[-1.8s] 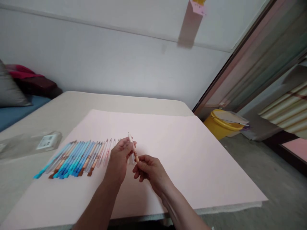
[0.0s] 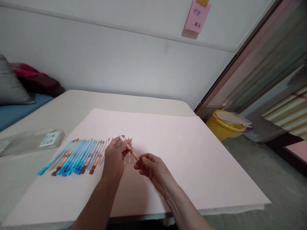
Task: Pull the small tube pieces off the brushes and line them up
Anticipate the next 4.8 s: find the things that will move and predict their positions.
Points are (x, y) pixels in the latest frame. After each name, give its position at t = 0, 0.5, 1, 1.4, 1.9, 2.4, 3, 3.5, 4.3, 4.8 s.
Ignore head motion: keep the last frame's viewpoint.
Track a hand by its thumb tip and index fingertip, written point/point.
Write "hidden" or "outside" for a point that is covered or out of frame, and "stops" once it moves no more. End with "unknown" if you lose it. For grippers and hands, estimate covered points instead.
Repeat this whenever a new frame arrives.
pale pink pen barrel: (129, 148) (128, 147) (128, 147) (129, 147) (132, 149) (130, 149) (131, 150) (138, 151) stops
orange cap with brown end: (137, 158) (136, 157) (138, 158) (138, 159) (139, 163) (140, 163) (140, 163) (146, 169) (147, 173) (146, 178)
left hand: (128, 141)/(126, 137) (127, 140)/(123, 136) (127, 141)/(126, 138) (129, 141)/(128, 139) (131, 142)/(131, 140) (129, 142)/(128, 140) (131, 142)/(130, 141) (140, 145)/(138, 145) (140, 146)/(135, 140) (139, 146)/(134, 139)
right hand: (143, 156)/(140, 159) (141, 164)/(140, 161) (142, 165)/(141, 156) (142, 171)/(141, 157) (142, 173)/(138, 160) (142, 173)/(140, 158) (144, 168)/(140, 160) (141, 163)/(141, 165) (142, 160)/(141, 166) (141, 160)/(140, 167)

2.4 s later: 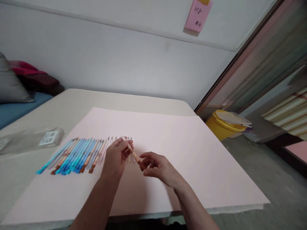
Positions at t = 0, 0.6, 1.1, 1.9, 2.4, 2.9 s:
pale pink pen barrel: (130, 148) (131, 149) (140, 150) (141, 151) (141, 152) (134, 147)
orange cap with brown end: (140, 162) (139, 162) (149, 168) (148, 173) (147, 177) (137, 160)
left hand: (129, 141)/(128, 139) (131, 142)/(130, 141) (140, 144)/(137, 144) (140, 145)/(135, 139) (139, 145)/(134, 138) (112, 138)/(109, 136)
right hand: (142, 172)/(140, 157) (144, 167)/(140, 159) (141, 162)/(141, 165) (141, 159)/(140, 165) (141, 159)/(139, 166) (139, 151)/(138, 154)

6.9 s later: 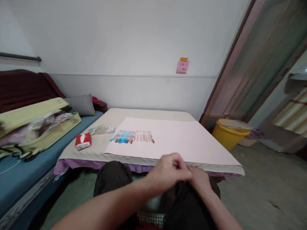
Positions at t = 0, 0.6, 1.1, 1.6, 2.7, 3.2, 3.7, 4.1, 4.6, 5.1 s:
pale pink pen barrel: (152, 136) (152, 136) (151, 134) (152, 134) (152, 133) (153, 130) (156, 129) stops
left hand: (191, 177)/(185, 174) (127, 135)/(124, 133) (124, 135)/(118, 135) (125, 135)/(119, 136) (143, 132)/(143, 133) (150, 129)/(151, 129) (155, 128)/(155, 129) (154, 127)/(156, 127) (156, 127)/(155, 130) (156, 128)/(156, 130)
right hand: (187, 171)/(187, 171) (160, 144)/(160, 145) (153, 141)/(152, 141) (151, 140)/(152, 140) (154, 139)/(153, 139) (155, 135)/(155, 137) (158, 133)/(159, 135) stops

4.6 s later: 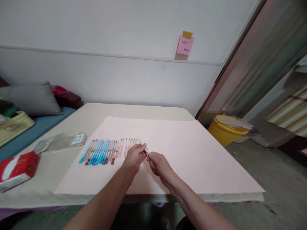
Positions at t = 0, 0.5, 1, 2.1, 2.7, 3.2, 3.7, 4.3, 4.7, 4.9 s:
pale pink pen barrel: (144, 148) (145, 149) (145, 148) (143, 150) (144, 152) (140, 152) (141, 153) (137, 150) stops
left hand: (146, 144)/(145, 147) (146, 144)/(146, 148) (144, 145)/(146, 145) (142, 144)/(141, 146) (143, 145)/(142, 147) (137, 145)/(136, 147) (138, 145)/(137, 147) (132, 144)/(133, 145) stops
right hand: (150, 152)/(150, 160) (150, 153)/(150, 161) (150, 153)/(150, 161) (149, 155)/(148, 161) (148, 155)/(146, 158) (147, 159)/(145, 160) (146, 158)/(144, 162) (149, 162)/(148, 164) stops

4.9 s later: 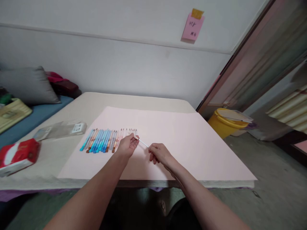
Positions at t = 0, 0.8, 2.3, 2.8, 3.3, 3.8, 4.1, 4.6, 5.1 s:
thin white pen refill: hidden (148, 147) (145, 142) (148, 139) (151, 138) (152, 137) (151, 135) (151, 138) (149, 144)
left hand: (133, 134)/(134, 134) (140, 137)/(138, 138) (141, 140)/(140, 139) (138, 138)/(138, 138) (137, 138)/(138, 137) (138, 138)/(137, 137) (140, 138)/(139, 136) (140, 137)/(140, 135) (145, 141)/(144, 141)
right hand: (150, 150)/(149, 153) (149, 150)/(150, 152) (148, 142)/(144, 140) (154, 139)/(152, 140) (161, 135)/(159, 138) (162, 135)/(160, 136) (160, 136)/(160, 135) (159, 139)/(158, 139) (154, 150)/(152, 151)

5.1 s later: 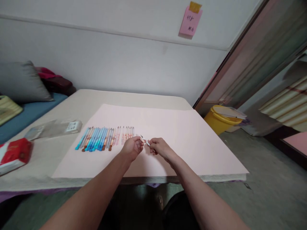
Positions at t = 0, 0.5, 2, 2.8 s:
pale pink pen barrel: (140, 140) (142, 145) (144, 145) hidden
left hand: (142, 138)/(142, 138) (146, 145)/(146, 145) (136, 138)/(135, 136) (141, 149)/(139, 147)

